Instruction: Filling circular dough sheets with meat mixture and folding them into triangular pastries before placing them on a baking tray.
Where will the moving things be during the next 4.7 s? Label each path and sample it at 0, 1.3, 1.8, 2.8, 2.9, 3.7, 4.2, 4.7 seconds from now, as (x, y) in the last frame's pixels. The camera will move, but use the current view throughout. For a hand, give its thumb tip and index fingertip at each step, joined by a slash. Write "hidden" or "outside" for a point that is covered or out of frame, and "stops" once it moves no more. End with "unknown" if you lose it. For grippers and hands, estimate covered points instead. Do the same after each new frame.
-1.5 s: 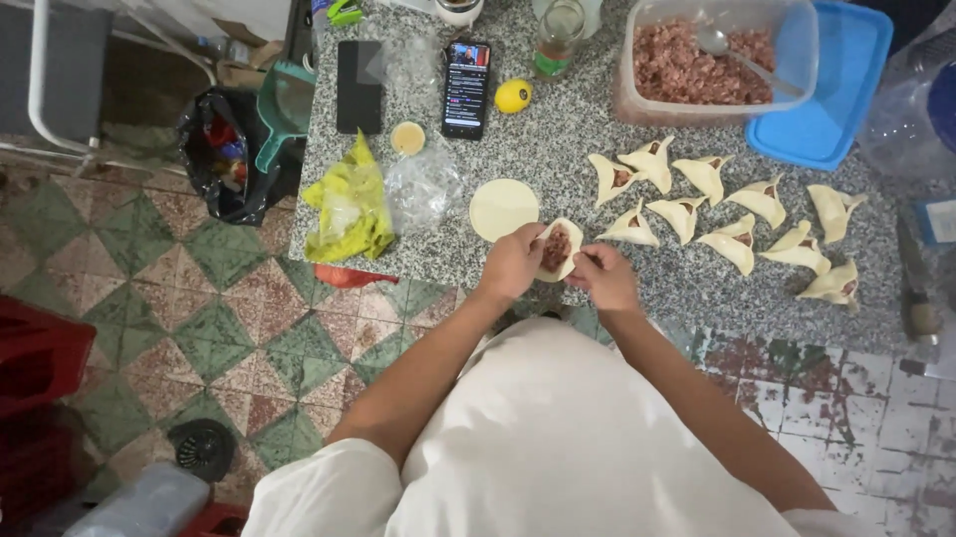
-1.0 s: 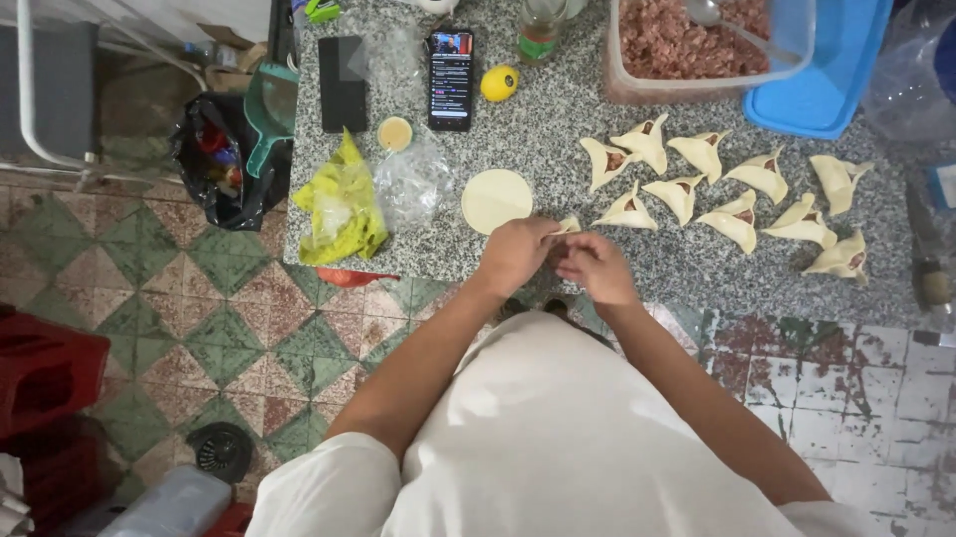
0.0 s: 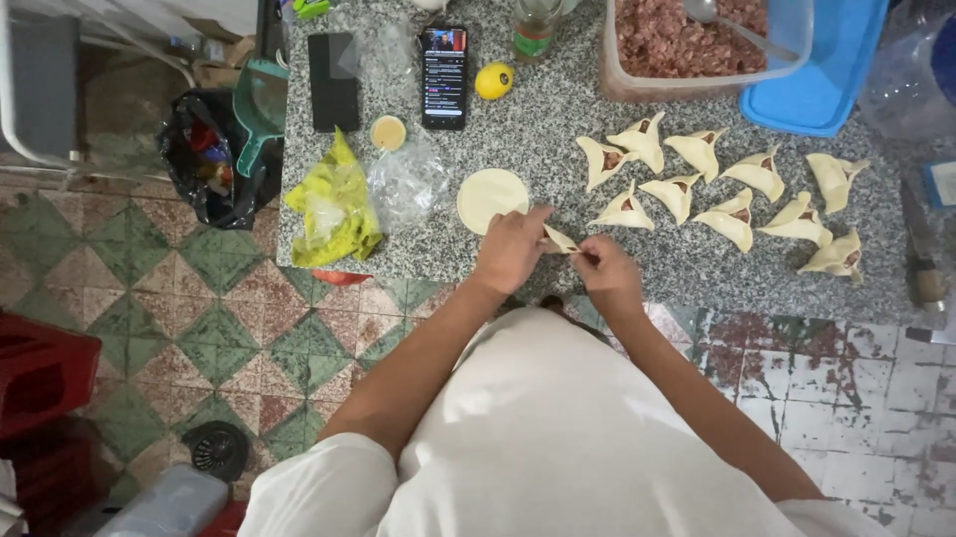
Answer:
left hand: (549, 244)/(550, 206) (537, 255)/(537, 246) (527, 249)/(524, 242) (529, 244)/(527, 233) (527, 244)/(523, 224) (533, 252)/(542, 232) stops
right hand: (570, 256)/(578, 248) (567, 251)/(557, 237) (564, 245)/(563, 239) (569, 241)/(564, 237) (569, 242)/(568, 230) (570, 246)/(564, 235) stops

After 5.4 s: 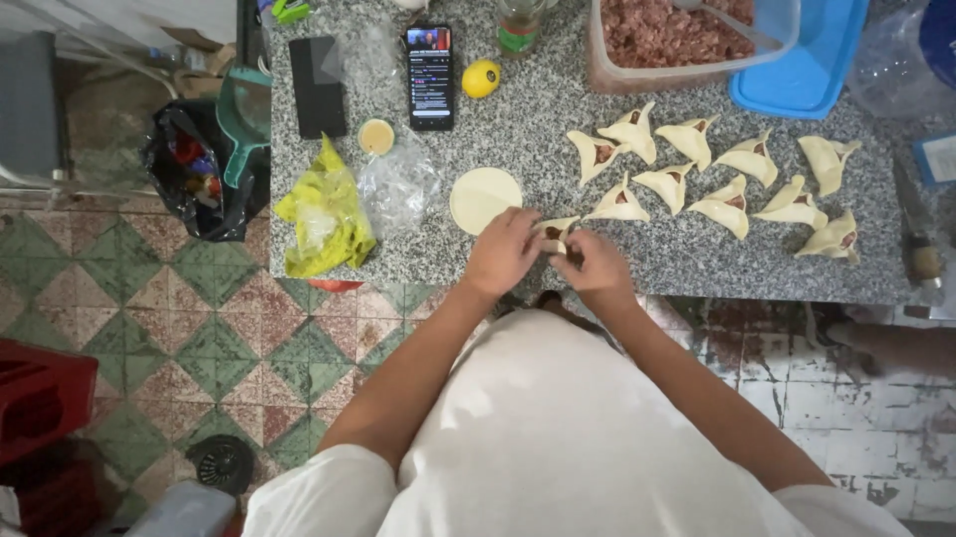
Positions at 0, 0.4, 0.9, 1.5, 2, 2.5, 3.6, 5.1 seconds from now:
left hand: (542, 239)/(542, 222) (541, 221)/(542, 215) (544, 229)/(546, 205) (531, 233)/(540, 211) (535, 250)/(536, 229) (532, 245)/(543, 220) (544, 241)/(542, 233) (540, 244)/(559, 242)
right hand: (556, 253)/(569, 241) (566, 255)/(571, 247) (558, 255)/(554, 240) (549, 260)/(548, 243) (582, 243)/(575, 223) (576, 229)/(571, 231) (568, 260)/(569, 241) (572, 263)/(565, 245)

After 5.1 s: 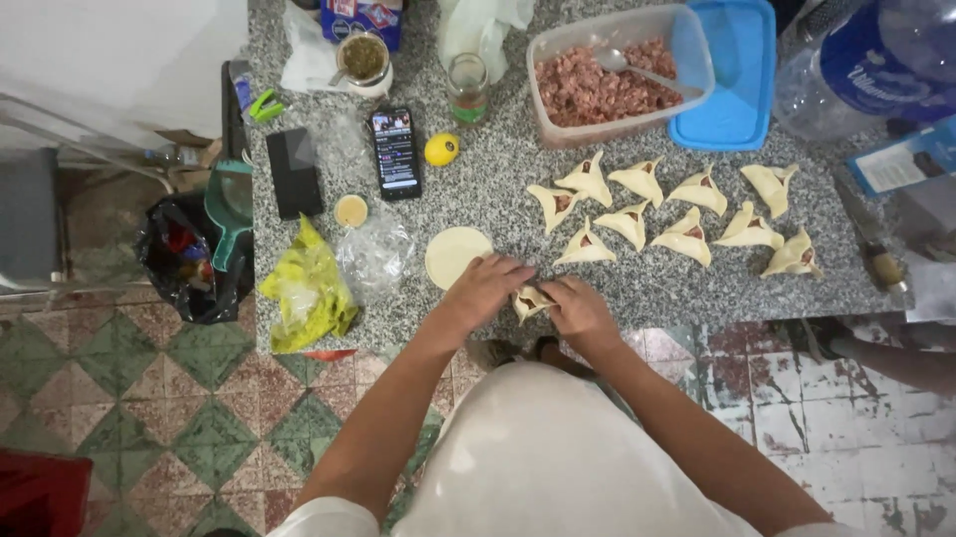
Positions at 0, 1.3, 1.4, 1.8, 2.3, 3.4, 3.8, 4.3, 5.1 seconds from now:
triangular meat pastry: (530, 301) (595, 301) (602, 299) (668, 278) (829, 203) stops
wooden-handled knife: (871, 240) (871, 240) (871, 240) (871, 240) hidden (857, 221) (875, 228) (877, 249) (877, 249)
left hand: (513, 294)/(531, 289) (577, 287)/(578, 294) (589, 294)/(585, 289) (642, 291)/(632, 280) (681, 283)/(671, 269) (610, 310)/(602, 302) (598, 309)/(594, 316) (481, 278)/(473, 266) (483, 301)/(485, 278)
right hand: (549, 307)/(540, 291) (632, 282)/(590, 272) (637, 280)/(596, 270) (696, 269)/(672, 251) (841, 216)/(836, 198) (841, 232)/(854, 216) (855, 234)/(865, 226) outside (649, 314)/(628, 327)

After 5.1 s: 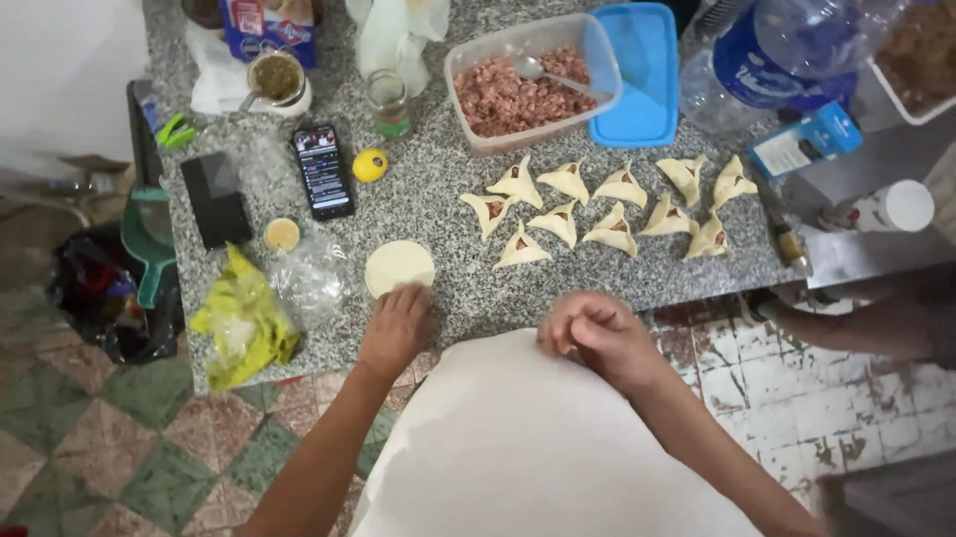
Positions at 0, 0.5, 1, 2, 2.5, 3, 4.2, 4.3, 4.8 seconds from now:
round dough sheet: (399, 270) (398, 273) (388, 260) (436, 305) (437, 300) (458, 277) (442, 264) (436, 260) (435, 243)
left hand: (429, 312)/(428, 290) (429, 290)/(426, 284) (389, 274)/(390, 275) (414, 283)/(415, 277) (449, 290)/(453, 284) (373, 316)/(376, 314) (402, 240)/(441, 233) (396, 241)/(433, 232) (394, 232)/(424, 220)
right hand: (572, 318)/(556, 330) (557, 326)/(548, 328) (525, 311)/(517, 305) (440, 302)/(441, 295) (450, 279)/(435, 268) (483, 256)/(466, 243) (484, 217)/(475, 195) (523, 162)/(517, 144) (574, 88)/(573, 86)

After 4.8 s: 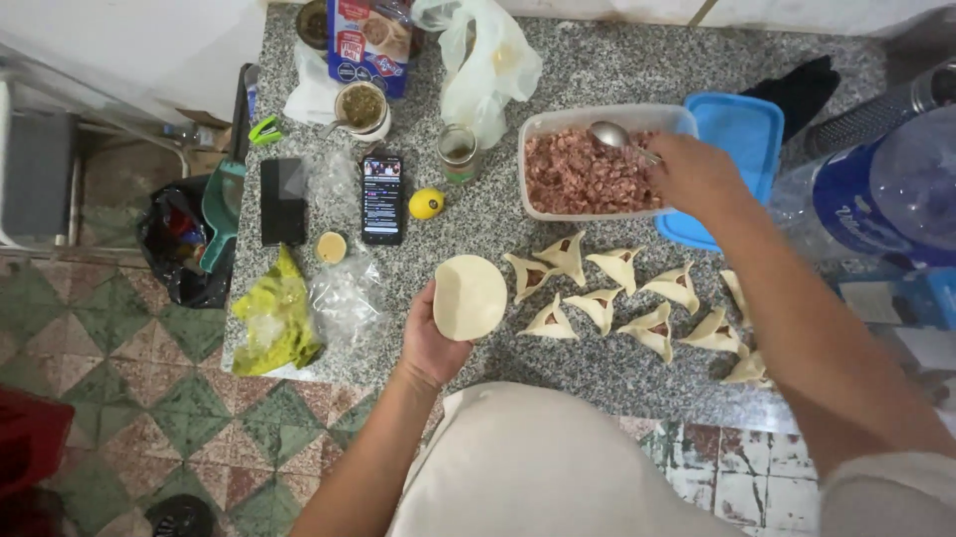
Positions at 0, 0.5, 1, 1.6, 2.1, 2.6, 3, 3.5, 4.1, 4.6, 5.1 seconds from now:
round dough sheet: (469, 297) (481, 284) (470, 299) (468, 303) (466, 307) (458, 304) (460, 261) (513, 227) (489, 235) (472, 246) (438, 279)
metal spoon: (629, 145) (595, 160) (642, 170) (615, 160) (571, 185) (577, 191) (586, 181) (529, 223) (499, 249) (496, 252) (605, 152)
left hand: (432, 277)/(465, 271) (447, 265)/(477, 258) (435, 284)/(463, 273) (431, 289)/(461, 281) (432, 292)/(460, 284) (412, 285)/(449, 275) (416, 237)/(453, 228) (469, 206)/(514, 192) (441, 219)/(485, 205) (421, 227)/(470, 212) (394, 261)/(437, 249)
right hand: (655, 173)/(656, 169) (630, 172)/(620, 181) (671, 165)/(659, 162) (633, 174)/(621, 175) (585, 184)/(576, 183) (593, 190)/(581, 184) (612, 186)/(600, 174) (567, 253)/(544, 228) (533, 291)/(516, 258) (531, 289)/(515, 261) (620, 171)/(611, 164)

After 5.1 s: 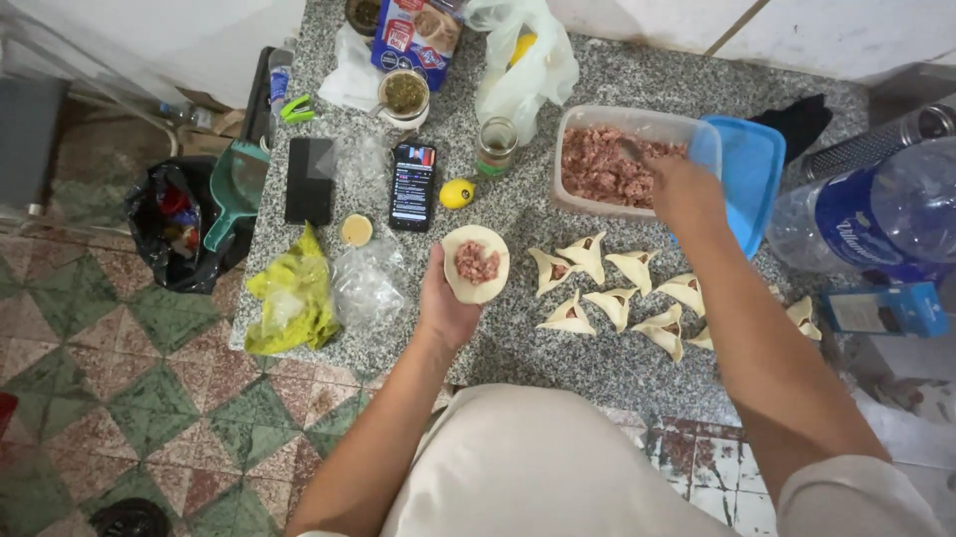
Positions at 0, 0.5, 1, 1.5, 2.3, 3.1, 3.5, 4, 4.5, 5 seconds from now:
round dough sheet: (475, 264) (473, 266) (470, 269) (473, 268) (463, 271) (488, 254) (487, 248) (494, 249) (488, 244) (484, 249)
metal spoon: (639, 157) (632, 166) (616, 169) (605, 163) (595, 148) (514, 249) (521, 266) (508, 262) (515, 268) (523, 254)
left hand: (436, 242)/(473, 236) (431, 248)/(470, 239) (430, 249)/(466, 240) (434, 248)/(467, 240) (423, 251)/(456, 243) (446, 235)/(487, 227) (444, 226)/(489, 214) (447, 226)/(490, 216) (443, 226)/(482, 214) (438, 225)/(484, 216)
right hand: (652, 176)/(642, 170) (648, 178)/(644, 183) (632, 172)/(621, 173) (625, 173)/(619, 162) (610, 161)/(604, 150) (548, 271)/(534, 254) (544, 303)/(533, 279) (529, 299)/(516, 275) (531, 316)/(521, 289) (541, 296)/(528, 275)

